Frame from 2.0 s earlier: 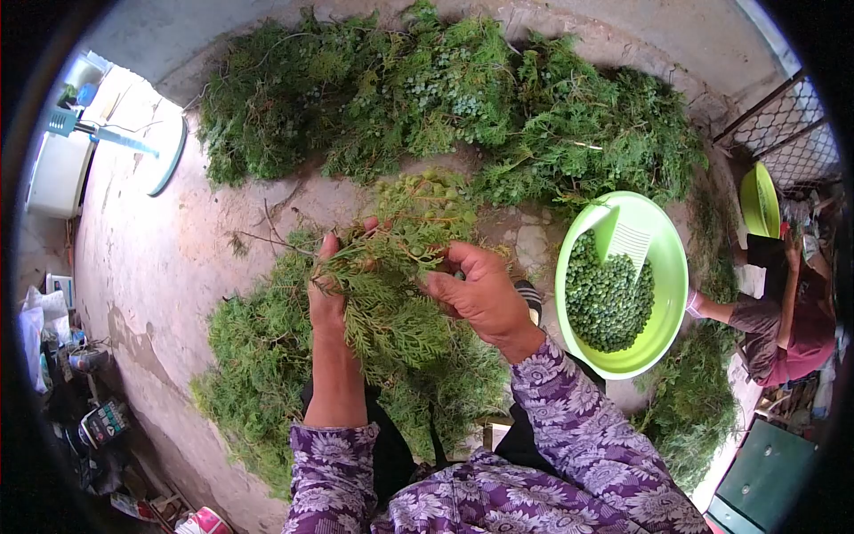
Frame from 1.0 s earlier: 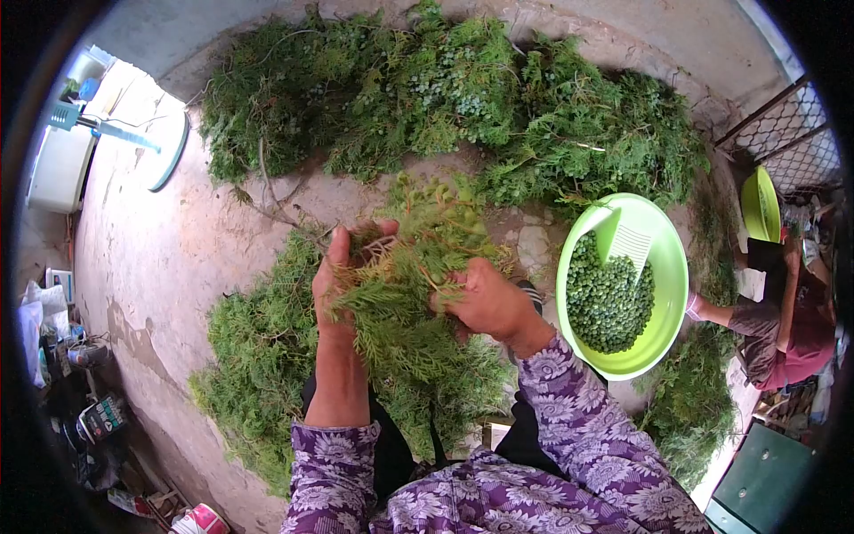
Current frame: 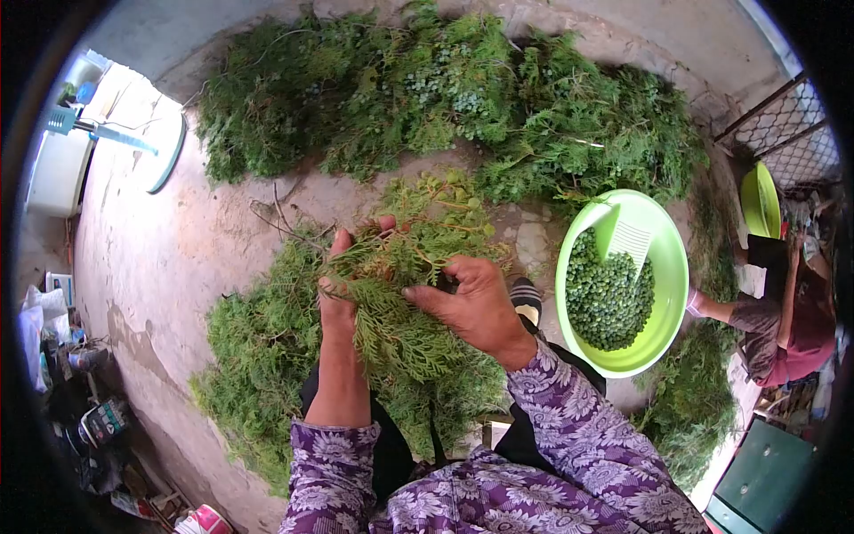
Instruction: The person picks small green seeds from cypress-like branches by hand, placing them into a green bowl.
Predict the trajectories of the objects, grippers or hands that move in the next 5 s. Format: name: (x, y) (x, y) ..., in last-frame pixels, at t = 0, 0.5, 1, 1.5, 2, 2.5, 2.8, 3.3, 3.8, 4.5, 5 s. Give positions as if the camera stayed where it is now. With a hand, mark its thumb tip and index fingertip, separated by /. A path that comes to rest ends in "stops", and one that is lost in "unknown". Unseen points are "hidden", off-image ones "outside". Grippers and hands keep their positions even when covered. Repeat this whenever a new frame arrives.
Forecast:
leafy cypress branch: (400, 278) (397, 276) (398, 277) (397, 276) (391, 273) (378, 270) (390, 273) (355, 262) (380, 265) (403, 271) (442, 274)
handful of small green seeds: hidden hidden hidden hidden hidden (469, 290) (467, 286) (463, 281) (477, 259) hidden hidden
left hand: (339, 231)/(380, 221) (335, 231)/(375, 220) (332, 229)/(376, 220) (331, 229)/(374, 220) (318, 233)/(358, 223) (302, 231)/(346, 216) (315, 230)/(357, 221) (277, 235)/(318, 217) (298, 226)/(338, 214) (340, 245)/(363, 229) (389, 233)/(426, 239)
right hand: (415, 294)/(410, 280) (411, 289)/(408, 270) (429, 275)/(420, 264) (426, 282)/(421, 269) (423, 297)/(414, 282) (462, 268)/(446, 261) (436, 269)/(431, 267) (459, 266)/(444, 266) (511, 206)/(464, 224) (501, 272)/(518, 205) (458, 281)/(454, 249)

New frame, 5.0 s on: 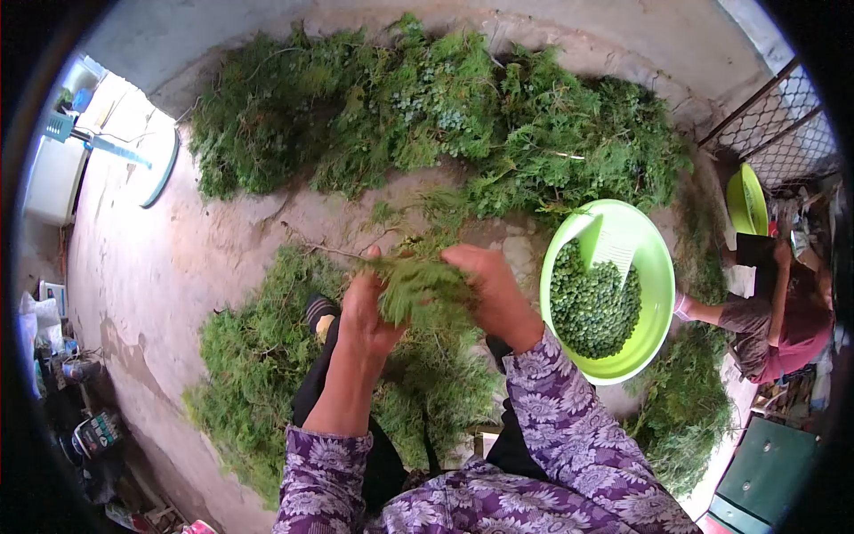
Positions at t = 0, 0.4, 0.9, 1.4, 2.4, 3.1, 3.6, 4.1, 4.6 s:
leafy cypress branch: (424, 284) (450, 241) (435, 267) (436, 266) (445, 256) (434, 290) (411, 286) (372, 260) (416, 336)
left hand: (373, 246)/(409, 251) (376, 258)/(362, 250) (421, 282)/(415, 269) (408, 273)/(416, 273) (434, 287)/(435, 283) (416, 314)/(412, 304) (394, 306)/(396, 291) (386, 276)/(388, 268) (389, 332)/(406, 323)
right hand: (440, 290)/(435, 260) (451, 271)/(479, 240) (432, 294)/(429, 275) (477, 235)/(477, 225) (459, 301)/(458, 275) (494, 255)/(490, 239) (475, 259)/(449, 246) (439, 287)/(415, 262) (434, 362)/(426, 320)

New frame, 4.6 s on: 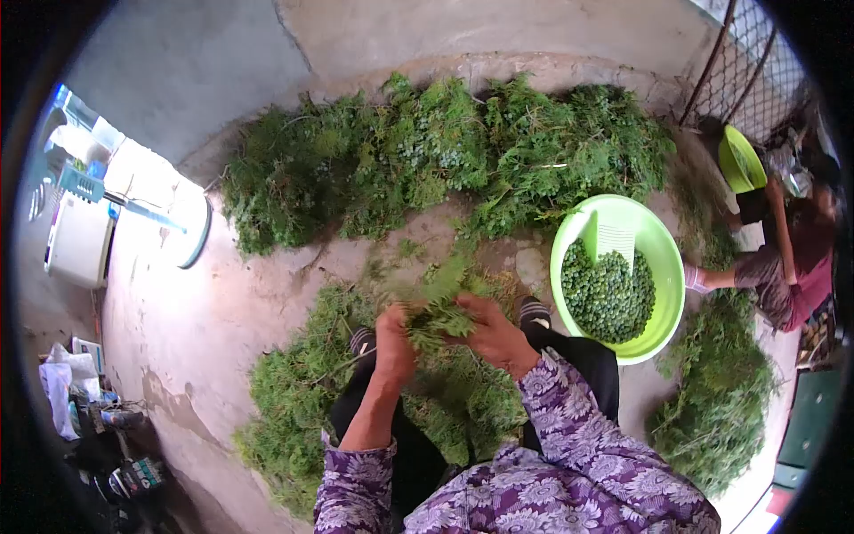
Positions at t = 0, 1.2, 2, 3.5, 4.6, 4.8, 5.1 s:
leafy cypress branch: (438, 310) (475, 469) (523, 463) (433, 482) (524, 478) (526, 454) (531, 464)
left hand: (417, 307)/(429, 302) (453, 480)/(442, 470) (488, 482)/(486, 475) (410, 500)/(396, 493) outside/(399, 525) (470, 514)/(463, 486) (480, 506)/(487, 477)
right hand: (454, 328)/(445, 299) (553, 528)/(540, 519) (529, 494)/(529, 467) (653, 339)/(650, 338) (548, 490)/(533, 478) (557, 478)/(530, 428) (563, 481)/(535, 455)

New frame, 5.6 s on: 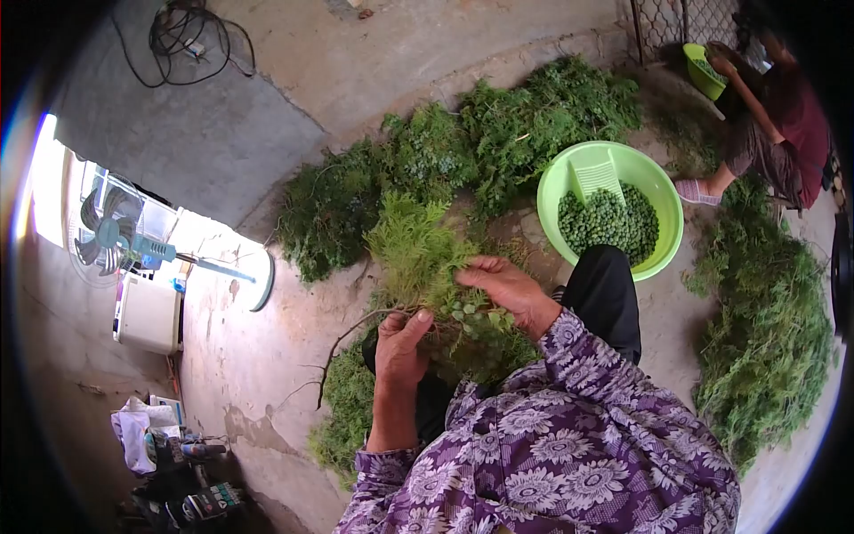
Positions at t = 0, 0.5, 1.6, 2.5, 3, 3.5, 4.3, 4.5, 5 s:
leafy cypress branch: (435, 280) (406, 284) (434, 279) (447, 285) (434, 289) (410, 286) (438, 272) (437, 277) (435, 282)
left hand: (424, 317)/(422, 302) (402, 309)/(400, 301) (425, 319)/(420, 307) (431, 316)/(435, 309) (427, 315)/(429, 314) (386, 308)/(387, 309) (461, 314)/(445, 292) (473, 310)/(462, 291) (453, 303)/(452, 297)
right hand: (460, 273)/(453, 270) (448, 316)/(447, 298) (463, 298)/(450, 288) (455, 327)/(440, 307) (454, 317)/(448, 301) (491, 272)/(484, 267) (473, 263)/(448, 276) (469, 268)/(445, 277) (463, 291)/(453, 284)

